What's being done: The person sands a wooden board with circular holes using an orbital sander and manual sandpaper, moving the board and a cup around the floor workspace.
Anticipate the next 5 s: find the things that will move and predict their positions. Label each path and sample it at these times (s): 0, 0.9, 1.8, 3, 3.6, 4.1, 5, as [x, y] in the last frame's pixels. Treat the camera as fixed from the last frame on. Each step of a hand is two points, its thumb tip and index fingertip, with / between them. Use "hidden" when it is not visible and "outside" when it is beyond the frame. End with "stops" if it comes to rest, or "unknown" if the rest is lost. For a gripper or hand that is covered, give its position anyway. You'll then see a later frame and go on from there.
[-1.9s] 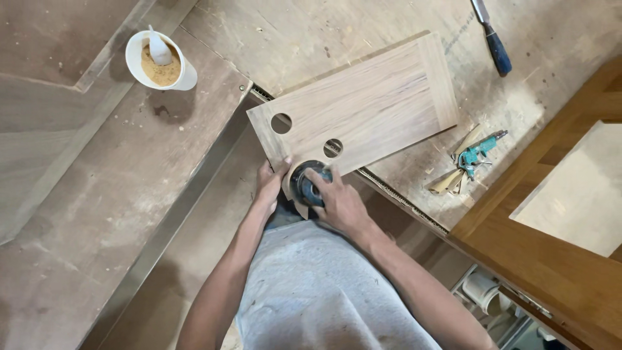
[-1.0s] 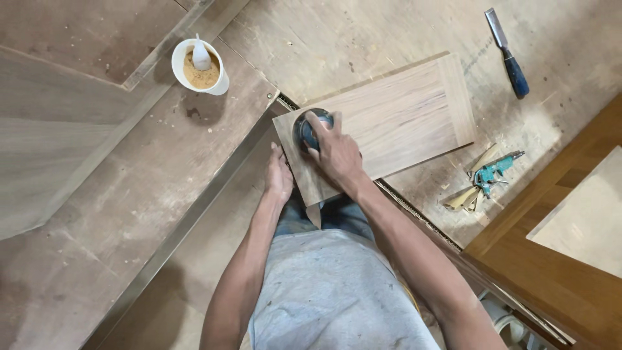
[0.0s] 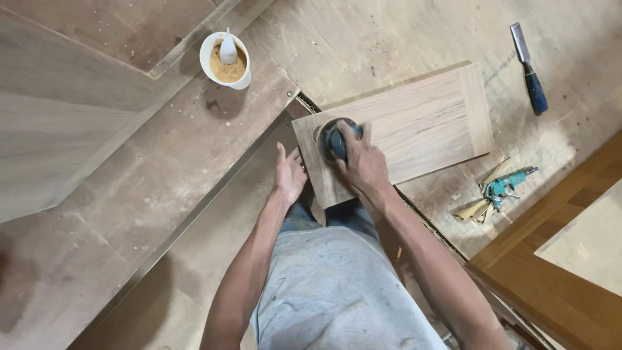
wooden board with two round holes: [394, 132] [399, 138] [394, 137] [400, 140] [397, 137] [396, 138] [503, 137]
dark blue orbital sander: [340, 139] [428, 96] [397, 181] [445, 92] [372, 168] [423, 219] [470, 247]
round yellow sandpaper disc: hidden hidden hidden hidden hidden [411, 209] [452, 238]
left hand: [277, 145]/[308, 141] [335, 197]/[331, 186] [319, 186]/[320, 181] [339, 189]/[322, 182] [328, 184]/[321, 182] [332, 158]/[312, 157] [444, 163]/[418, 129]
right hand: [335, 158]/[338, 129] [408, 99]/[435, 75] [387, 201]/[395, 166] [431, 103]/[450, 74] [372, 191]/[362, 159] [423, 240]/[427, 208] [463, 258]/[481, 236]

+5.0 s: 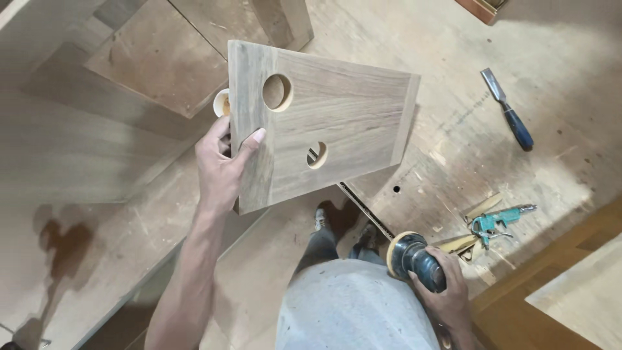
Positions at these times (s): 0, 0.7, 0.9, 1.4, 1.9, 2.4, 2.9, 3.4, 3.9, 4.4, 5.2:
wooden board with two round holes: [326, 123] [370, 127] [345, 165] [324, 186] [307, 197] [318, 179] [315, 182] [307, 181] [311, 183] [312, 187] [317, 189]
dark blue orbital sander: [418, 262] [430, 255] [432, 264] [429, 270] [425, 267] [401, 221] [317, 204] [312, 181] [321, 178] [295, 169] [398, 145]
round yellow sandpaper disc: [399, 252] [411, 244] [412, 253] [411, 260] [405, 257] [375, 218] [295, 204] [291, 185] [303, 179] [274, 171] [381, 150]
left hand: [263, 131]/[259, 115] [298, 121]/[296, 101] [300, 169]/[314, 115] [296, 145]/[288, 98] [276, 183]/[272, 133] [267, 171]/[246, 140] [232, 163]/[233, 150] [198, 152]/[218, 143] [204, 171]/[232, 151] [202, 164]/[232, 154] [252, 180]/[233, 164]
right hand: [411, 274]/[427, 251] [423, 266]/[440, 243] [424, 275]/[443, 253] [422, 283]/[441, 257] [419, 279]/[440, 255] [395, 229]/[421, 202] [315, 226]/[326, 185] [306, 200]/[318, 162] [312, 191]/[330, 160] [291, 189]/[296, 147] [383, 145]/[404, 127]

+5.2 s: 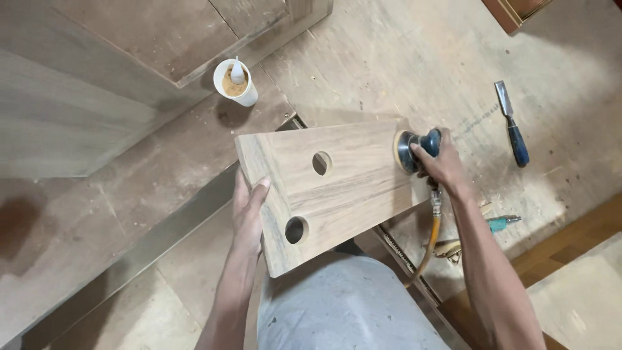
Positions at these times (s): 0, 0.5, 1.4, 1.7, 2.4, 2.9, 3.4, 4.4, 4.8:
wooden board with two round holes: [330, 187] [329, 176] [328, 164] stops
dark blue orbital sander: [418, 150] [326, 227] [439, 231] [423, 240] [406, 235] [406, 234] [468, 197] [475, 198] [475, 198]
round yellow sandpaper disc: [399, 152] [313, 219] [416, 220] [399, 228] [387, 223] [391, 223] [344, 236] [349, 202] [342, 207]
left hand: [276, 179]/[247, 154] [274, 177]/[250, 146] [252, 145]/[224, 149] [260, 139]/[228, 141] [392, 201]/[393, 201] [389, 209]/[396, 212] [332, 220]/[332, 212] [281, 241]/[269, 240] [254, 188]/[251, 180]
right hand: [404, 148]/[426, 131] [333, 246]/[335, 206] [427, 236]/[459, 219] [414, 243]/[442, 224] [403, 240]/[431, 221] [407, 240]/[434, 220] [459, 200]/[489, 191] [351, 202]/[348, 190] [349, 208]/[343, 194]

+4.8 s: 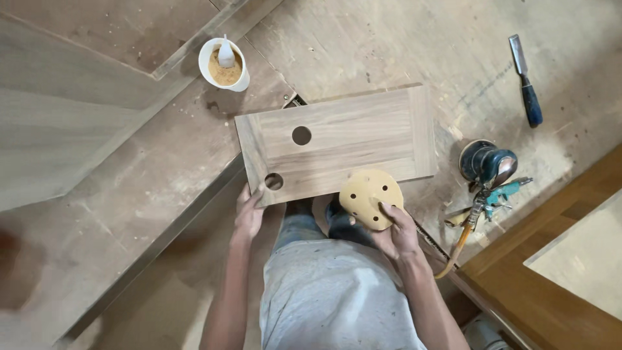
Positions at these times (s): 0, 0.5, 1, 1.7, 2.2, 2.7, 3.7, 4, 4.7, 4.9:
wooden board with two round holes: [336, 145] [349, 137] [433, 139] [545, 116] [593, 146] [596, 159] [595, 159] [602, 158] [596, 151] [576, 144]
round yellow sandpaper disc: [371, 198] [410, 223] [453, 249] [517, 245] [543, 217] [549, 218] [511, 199] [503, 206] [512, 219] [557, 256]
left hand: [264, 184]/[256, 174] [281, 187]/[264, 157] [391, 192]/[372, 146] outside outside outside outside outside outside outside
right hand: [380, 200]/[370, 184] [413, 228]/[410, 199] [458, 259]/[445, 222] [513, 254]/[526, 226] [526, 220]/[547, 194] [549, 234]/[571, 201] [502, 204]/[557, 171] [498, 201]/[550, 170] [538, 236]/[546, 185] [578, 270]/[557, 231]

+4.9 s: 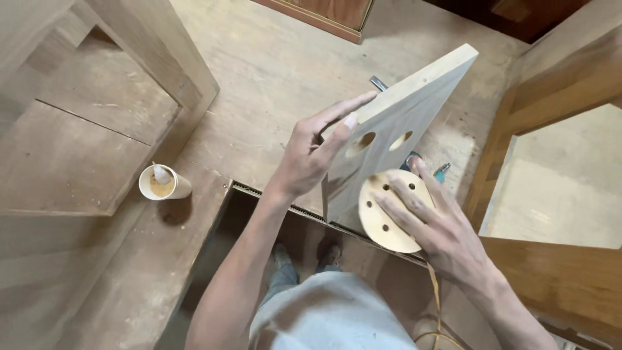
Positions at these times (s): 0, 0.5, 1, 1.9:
wooden board with two round holes: [391, 134] [394, 136] [414, 134] [404, 128]
round yellow sandpaper disc: [396, 211] [386, 192] [399, 181] [409, 178]
left hand: [356, 122]/[372, 97] [361, 121]/[381, 97] [378, 130]/[402, 107] [371, 142]/[388, 109]
right hand: [419, 214]/[379, 193] [397, 195]/[376, 187] [409, 178]/[399, 167] [415, 178]/[400, 172]

